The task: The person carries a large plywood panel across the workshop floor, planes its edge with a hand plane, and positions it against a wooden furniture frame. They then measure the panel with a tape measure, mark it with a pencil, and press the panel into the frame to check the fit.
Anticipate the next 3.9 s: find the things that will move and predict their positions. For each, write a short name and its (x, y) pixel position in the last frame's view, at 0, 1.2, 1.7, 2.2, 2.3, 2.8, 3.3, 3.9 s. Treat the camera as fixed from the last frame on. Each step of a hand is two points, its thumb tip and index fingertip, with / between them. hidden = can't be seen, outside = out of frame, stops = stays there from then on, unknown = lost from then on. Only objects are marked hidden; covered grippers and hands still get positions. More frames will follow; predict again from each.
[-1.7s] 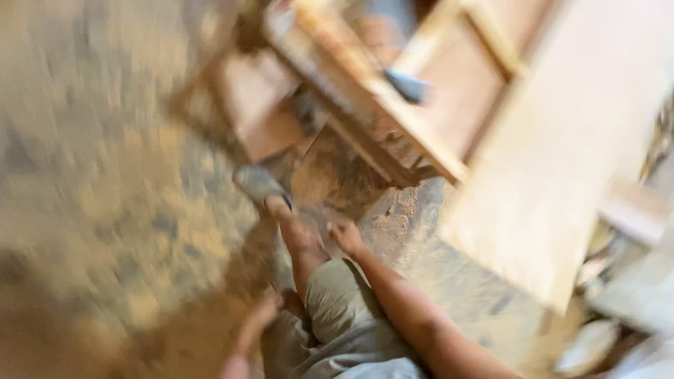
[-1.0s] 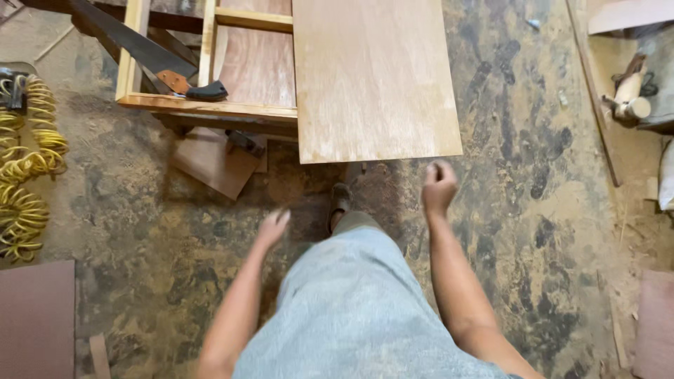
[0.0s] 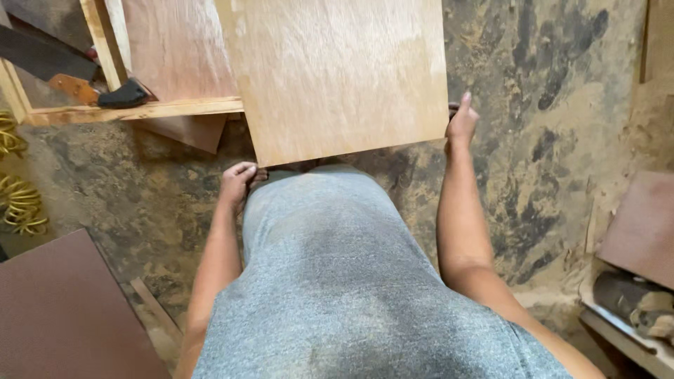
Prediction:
large plywood panel: (339, 76) outside outside (291, 1) (294, 9) outside outside outside
hand saw with orange and black handle: (47, 65) (10, 42) outside outside outside outside outside outside
left hand: (254, 166)/(259, 166) (82, 62)/(55, 64) outside (23, 73)/outside (24, 75)/outside (9, 50)/outside (5, 46)/outside (10, 61)/outside
right hand: (469, 91)/(446, 105) (366, 92)/(376, 113) (369, 96)/(376, 112) (376, 101)/(385, 119) (375, 102)/(380, 117) (369, 98)/(378, 112) stops

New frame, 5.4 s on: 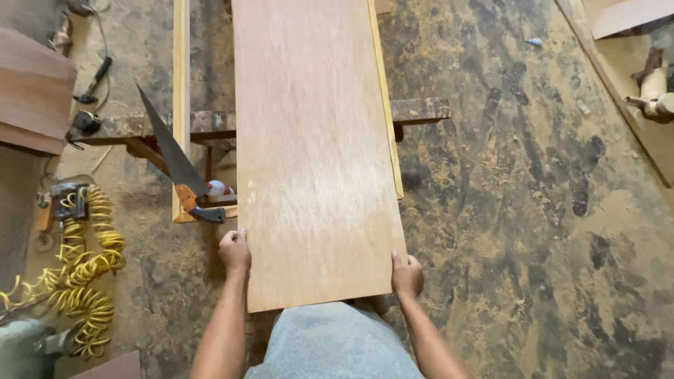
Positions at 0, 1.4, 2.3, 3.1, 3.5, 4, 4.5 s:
large plywood panel: (314, 153) (319, 148) (304, 129) (316, 151) (314, 164) (316, 168) (320, 143)
left hand: (242, 226)/(240, 233) (260, 221)/(259, 231) (264, 221)/(265, 226) (263, 209)/(264, 212) (259, 213)/(259, 218) (261, 209)/(262, 216) (265, 207)/(265, 213)
right hand: (394, 253)/(400, 259) (398, 238)/(400, 248) (386, 237)/(393, 253) (397, 238)/(406, 243) (399, 246)/(405, 252) (399, 241)/(404, 250) (393, 236)/(399, 249)

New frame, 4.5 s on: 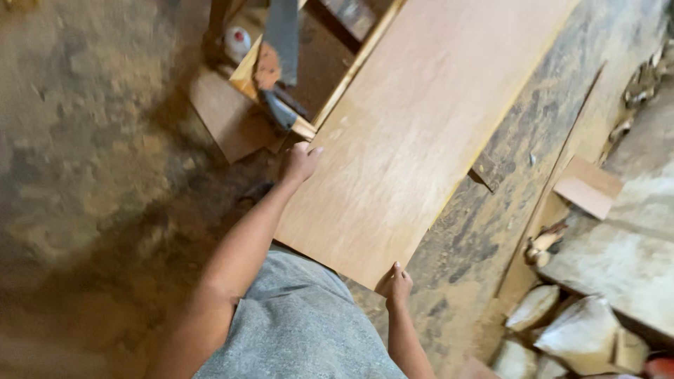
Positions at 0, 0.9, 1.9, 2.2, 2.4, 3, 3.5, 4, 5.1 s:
large plywood panel: (421, 137) (433, 127) (438, 120) (428, 133) (392, 112) (387, 109) (403, 128) (413, 141) (436, 132)
left hand: (326, 144)/(316, 146) (331, 164)/(325, 170) (330, 162)/(328, 176) (331, 167)/(323, 181) (325, 162)/(321, 169) (321, 170)/(315, 174) (316, 170)/(309, 173) (319, 138)/(308, 148) (303, 163)/(286, 159)
right hand: (397, 252)/(389, 262) (422, 255)/(431, 263) (430, 268)/(430, 272) (420, 243)/(441, 247) (377, 170)/(400, 146) (333, 144)/(354, 110) (331, 143)/(352, 111) (337, 136)/(365, 111) (401, 263)/(388, 263)

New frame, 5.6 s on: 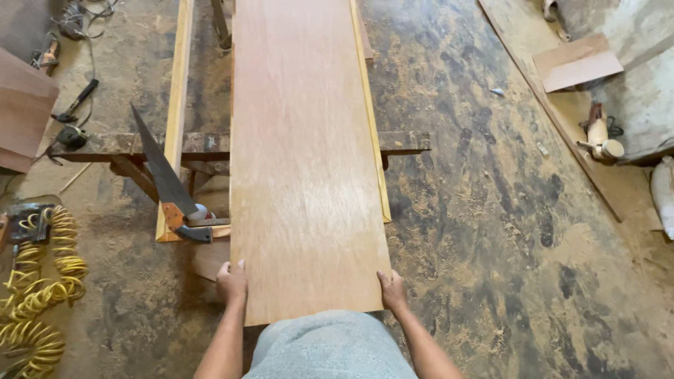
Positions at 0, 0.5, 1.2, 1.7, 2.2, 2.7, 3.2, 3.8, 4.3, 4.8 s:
large plywood panel: (303, 163) (309, 169) (305, 168) (310, 147) (330, 158) (331, 157) (323, 162) (309, 183) stops
left hand: (243, 255)/(236, 260) (252, 258)/(244, 261) (256, 259)/(254, 257) (265, 245)/(274, 243) (302, 262)/(312, 261) (309, 267)/(318, 268) (285, 285)/(293, 288) (251, 287)/(262, 297) (256, 265)/(262, 279) (258, 265)/(261, 274)
right hand: (377, 266)/(378, 267) (382, 262)/(383, 267) (338, 219)/(349, 209) (268, 232)/(274, 213) (279, 239)/(285, 224) (280, 240)/(287, 227) (275, 237)/(283, 226) (256, 239)/(269, 223) outside outside

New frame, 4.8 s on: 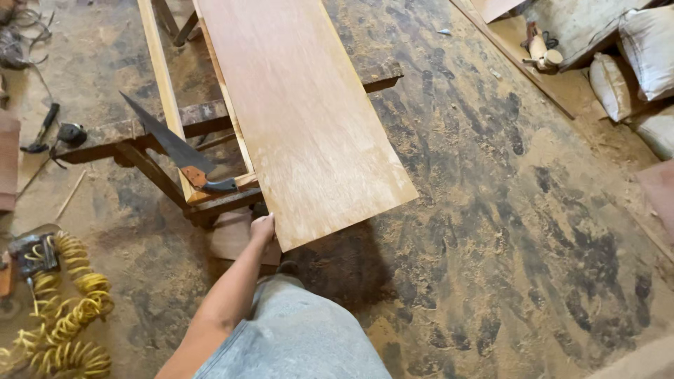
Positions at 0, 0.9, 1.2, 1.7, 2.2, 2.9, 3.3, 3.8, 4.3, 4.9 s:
large plywood panel: (300, 121) (316, 147) (306, 129) (310, 124) (303, 137) (330, 173) stops
tape measure with yellow blade: (72, 134) (72, 134) hidden hidden hidden (359, 229) (365, 223) (355, 178) (353, 166) (385, 142)
left hand: (275, 207)/(280, 216) (274, 217)/(282, 228) (247, 231)/(255, 237) (134, 181)/(100, 175) (112, 137)/(103, 145) (353, 243)/(350, 211) (357, 236)/(358, 226) (362, 200)/(358, 199) (352, 185)/(352, 185) (284, 196)/(283, 198)
right hand: (384, 334)/(382, 347) (387, 266)/(386, 273) (377, 232)/(380, 242) (328, 213)/(329, 220) (316, 235)/(320, 240) (354, 222)/(353, 210) (353, 220)/(361, 223) (348, 193)/(362, 194) (349, 190)/(356, 173) (393, 164)/(405, 163)

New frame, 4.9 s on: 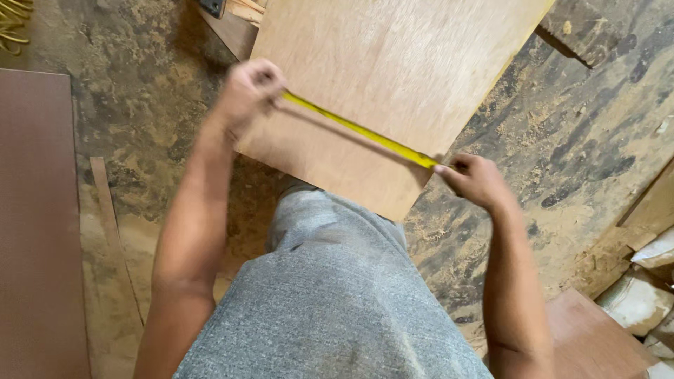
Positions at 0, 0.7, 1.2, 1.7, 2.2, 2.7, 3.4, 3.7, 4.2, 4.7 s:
tape measure with yellow blade: (451, 166) (477, 174) (472, 176) (471, 175) (473, 176) (473, 173) (484, 171) (486, 171) (496, 174) (484, 170)
left hand: (286, 80)/(282, 82) (240, 41)/(234, 47) (235, 41)/(229, 48) (233, 42)/(229, 51) (229, 47)/(228, 55) (231, 41)/(229, 50) (212, 44)/(229, 55) (208, 49)/(221, 59) (223, 43)/(228, 54) (239, 40)/(236, 43)
right hand: (436, 170)/(447, 177) (466, 173)/(474, 174) (459, 175)/(470, 176) (460, 174)/(468, 175) (460, 174)/(468, 173) (462, 173)/(469, 170) (467, 168)/(472, 173) (469, 168)/(474, 173) (474, 172)/(482, 173) (470, 168)/(479, 169)

